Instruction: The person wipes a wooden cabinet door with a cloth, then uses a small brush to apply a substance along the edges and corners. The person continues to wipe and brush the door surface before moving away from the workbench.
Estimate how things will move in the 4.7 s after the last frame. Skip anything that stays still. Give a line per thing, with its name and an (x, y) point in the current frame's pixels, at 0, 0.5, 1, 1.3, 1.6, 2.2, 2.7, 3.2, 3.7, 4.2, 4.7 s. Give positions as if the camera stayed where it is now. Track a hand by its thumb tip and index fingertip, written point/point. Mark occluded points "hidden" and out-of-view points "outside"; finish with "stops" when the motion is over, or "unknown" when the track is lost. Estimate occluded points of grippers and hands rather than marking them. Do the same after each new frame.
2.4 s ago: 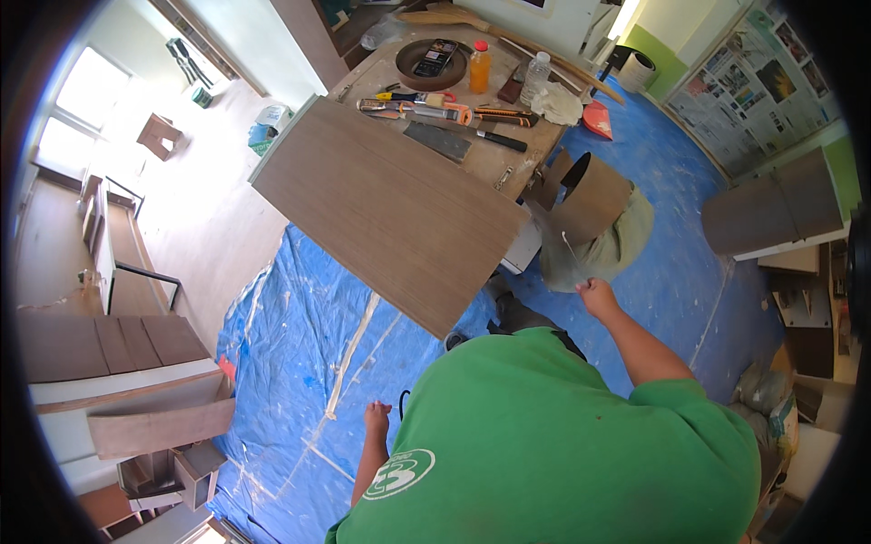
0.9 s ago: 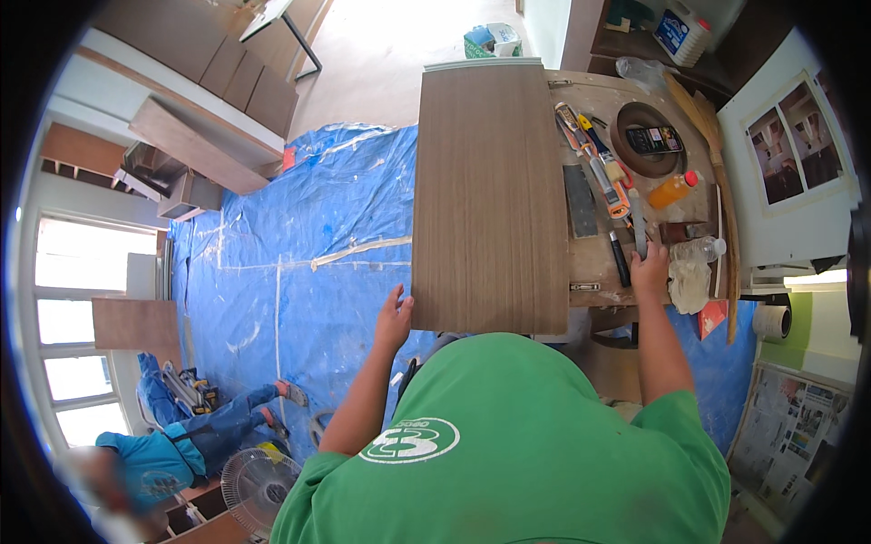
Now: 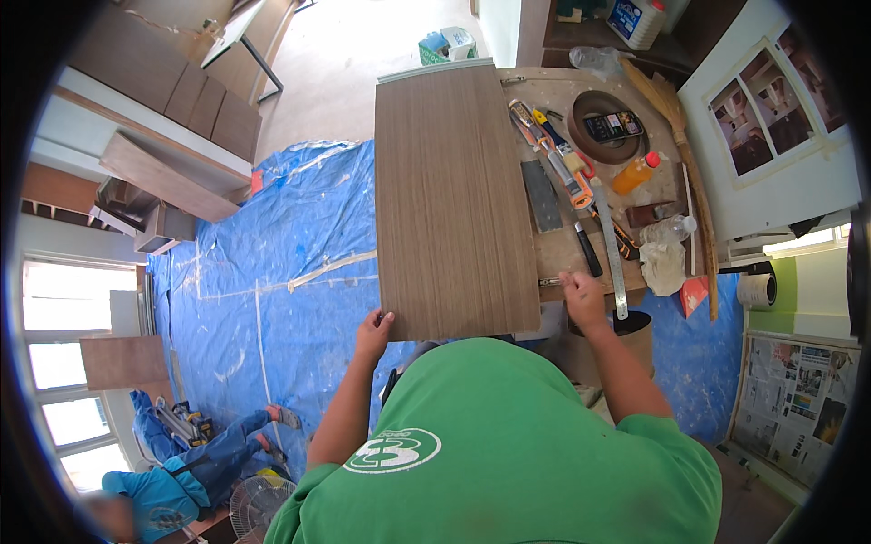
right hand: (563, 274)/(573, 289) (534, 312)/(544, 323) (534, 303)/(530, 312) (536, 301)/(531, 306) (537, 301)/(531, 308) (536, 301)/(532, 307) (535, 302)/(531, 306) (529, 302)/(527, 311) (535, 302)/(545, 310) (562, 272)/(565, 272) (566, 277)/(567, 277)

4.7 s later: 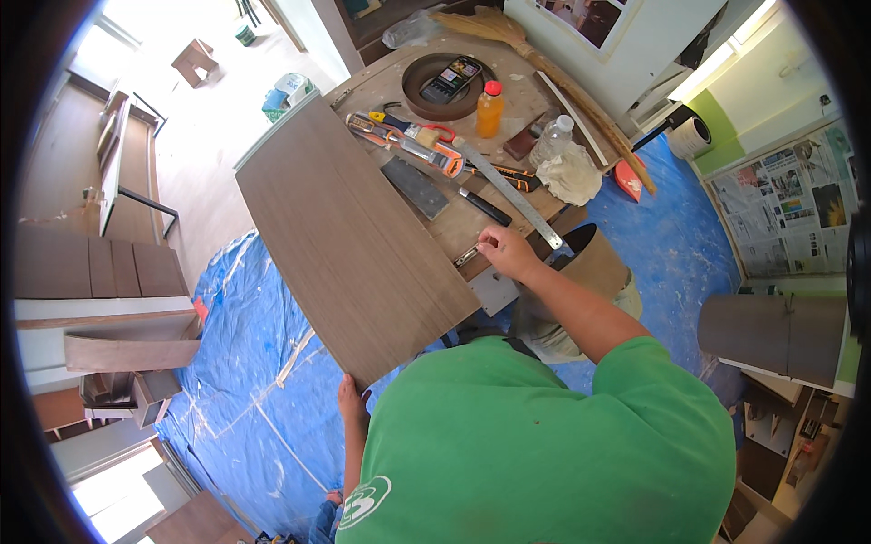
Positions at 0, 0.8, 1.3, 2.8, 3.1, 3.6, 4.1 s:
left hand: (351, 376)/(352, 370) (337, 391)/(349, 392) (386, 439)/(390, 447) (385, 481)/(398, 481) (365, 480)/(380, 480) (316, 462)/(331, 464) (245, 473)/(252, 474)
right hand: (481, 243)/(484, 242) (595, 160)/(607, 154) (610, 173)/(619, 167) (289, 355)/(290, 350) (266, 348)/(269, 340) (219, 351)/(222, 344) (217, 406)/(220, 402)

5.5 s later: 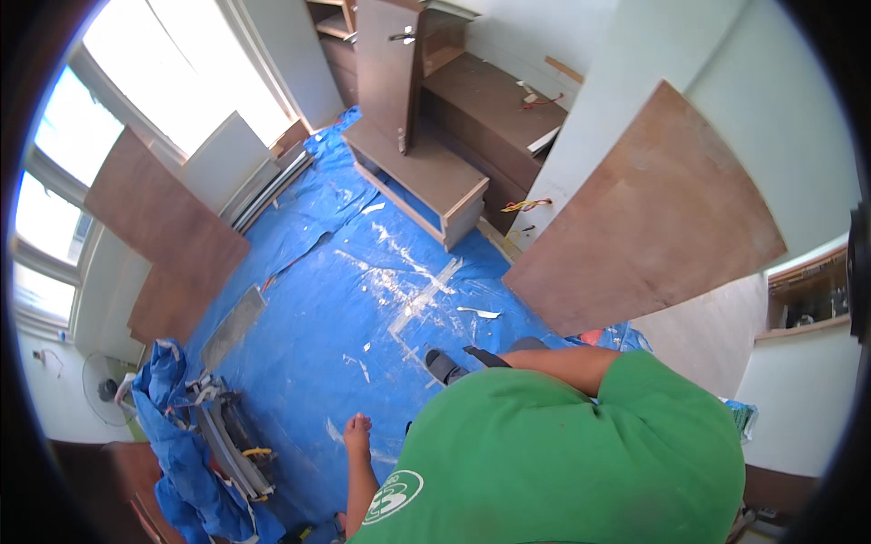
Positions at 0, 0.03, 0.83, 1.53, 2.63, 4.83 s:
left hand: (362, 415)/(368, 420) (360, 415)/(366, 420) (374, 421)/(381, 432) (298, 316)/(300, 330) (250, 243)/(251, 253) (244, 230)/(243, 239)

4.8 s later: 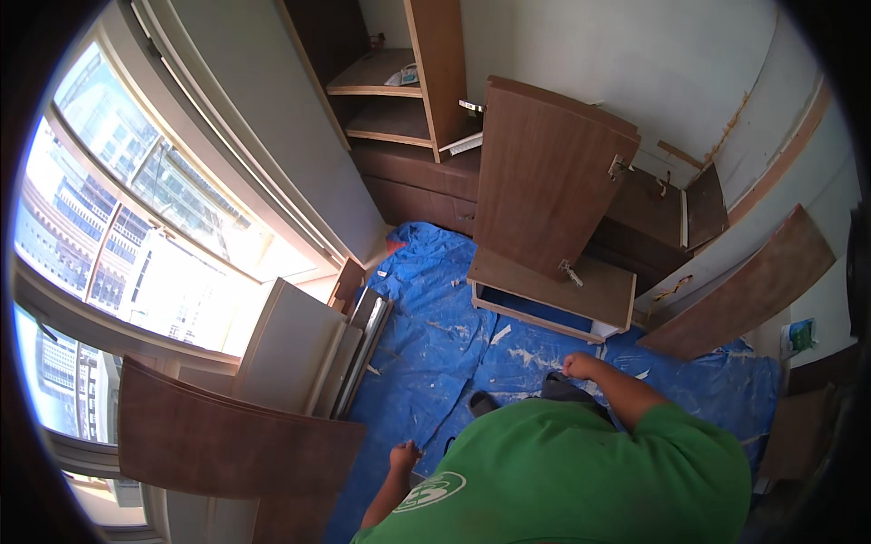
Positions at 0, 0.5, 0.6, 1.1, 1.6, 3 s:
gray folded face mask: (403, 76) (403, 76) (403, 76) (403, 76) (426, 75) (411, 61)
left hand: (416, 439)/(418, 447) (433, 385)/(429, 391) (421, 383)/(419, 385) (409, 241)/(404, 246) (421, 82)/(419, 78) (398, 59)/(400, 63)
right hand: (562, 379)/(563, 378) (614, 392)/(610, 384) (606, 383)/(600, 379) (604, 340)/(606, 340) (543, 399)/(547, 399) (530, 353)/(530, 356)

